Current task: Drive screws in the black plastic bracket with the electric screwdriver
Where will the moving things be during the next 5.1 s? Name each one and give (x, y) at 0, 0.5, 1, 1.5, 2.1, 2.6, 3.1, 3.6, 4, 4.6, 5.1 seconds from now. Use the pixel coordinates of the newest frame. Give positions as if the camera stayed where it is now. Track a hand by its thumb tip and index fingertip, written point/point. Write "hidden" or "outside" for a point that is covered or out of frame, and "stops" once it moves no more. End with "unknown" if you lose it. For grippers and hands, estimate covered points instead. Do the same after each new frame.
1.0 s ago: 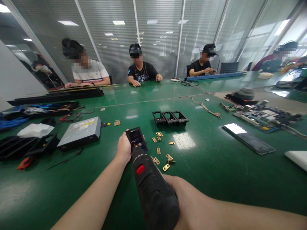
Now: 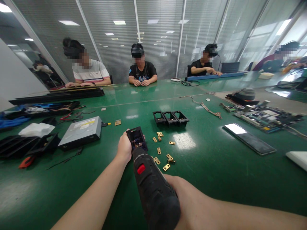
left hand: (129, 129)/(139, 130) (121, 127)/(138, 129) (126, 126)/(139, 129) (126, 128)/(139, 130) (125, 127)/(138, 129) (132, 129)/(133, 127) (133, 130)/(134, 126) (133, 130)/(134, 127) (128, 128)/(136, 127) (125, 129)/(138, 128) (126, 128)/(138, 128)
right hand: outside/(149, 203) outside/(146, 200) outside/(148, 203) outside/(144, 201) outside/(146, 202) outside/(142, 199) outside/(142, 200) outside/(145, 202) outside/(147, 202) outside/(148, 201) outside/(148, 206)

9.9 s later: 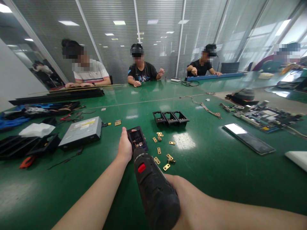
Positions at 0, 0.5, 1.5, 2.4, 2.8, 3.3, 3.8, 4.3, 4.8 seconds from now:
right hand: outside/(151, 204) outside/(144, 200) outside/(147, 201) outside/(149, 206) outside/(154, 209) outside/(155, 204) outside/(160, 206) outside/(153, 202) outside/(152, 201)

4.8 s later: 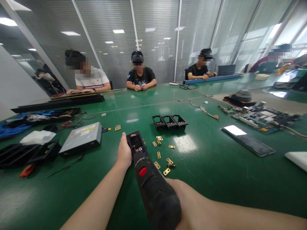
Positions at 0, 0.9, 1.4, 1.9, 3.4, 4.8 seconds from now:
right hand: outside/(152, 207) outside/(157, 216) outside/(159, 213) outside/(161, 214) outside/(154, 212) outside/(156, 213)

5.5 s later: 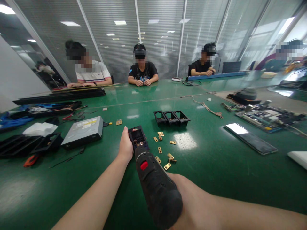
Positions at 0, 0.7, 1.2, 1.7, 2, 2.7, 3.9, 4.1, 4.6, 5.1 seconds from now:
right hand: outside/(159, 207) outside/(153, 204) outside/(157, 204) outside/(158, 204) outside/(158, 204) outside/(157, 204) outside/(156, 208) outside/(156, 205) outside/(157, 207) outside/(155, 204)

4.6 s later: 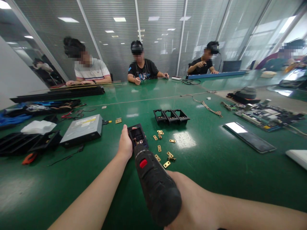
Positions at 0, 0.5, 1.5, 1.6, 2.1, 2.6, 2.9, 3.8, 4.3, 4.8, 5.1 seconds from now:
right hand: outside/(156, 204) outside/(154, 202) outside/(155, 202) outside/(155, 202) outside/(153, 202) outside/(156, 204) outside/(157, 200) outside/(152, 199) outside/(150, 198) outside/(153, 199) outside/(153, 199)

